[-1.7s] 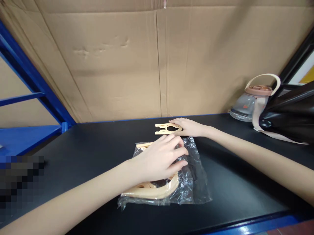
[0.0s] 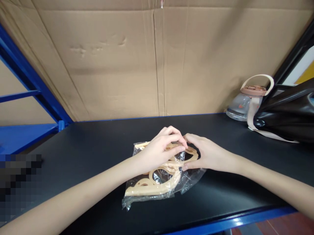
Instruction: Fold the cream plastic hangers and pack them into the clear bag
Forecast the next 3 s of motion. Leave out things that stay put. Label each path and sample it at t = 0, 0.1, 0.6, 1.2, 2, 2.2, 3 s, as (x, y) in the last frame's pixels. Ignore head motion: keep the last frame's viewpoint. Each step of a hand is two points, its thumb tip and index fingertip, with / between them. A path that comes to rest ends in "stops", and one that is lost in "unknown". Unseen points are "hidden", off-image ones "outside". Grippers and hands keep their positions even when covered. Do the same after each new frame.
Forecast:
folded cream plastic hanger: (180, 157) (178, 156) (170, 156) (164, 162) (167, 159) (162, 161) (156, 163)
left hand: (187, 148)/(188, 149) (186, 145)/(188, 142) (151, 154)/(157, 141) (151, 146)/(157, 138) (144, 134)/(149, 130) (145, 134)/(150, 131) (160, 155)/(165, 146)
right hand: (182, 169)/(184, 150) (182, 166)/(182, 147) (194, 153)/(201, 158) (187, 158)/(186, 163) (186, 152)/(179, 148) (181, 156)/(176, 150) (181, 152)/(189, 149)

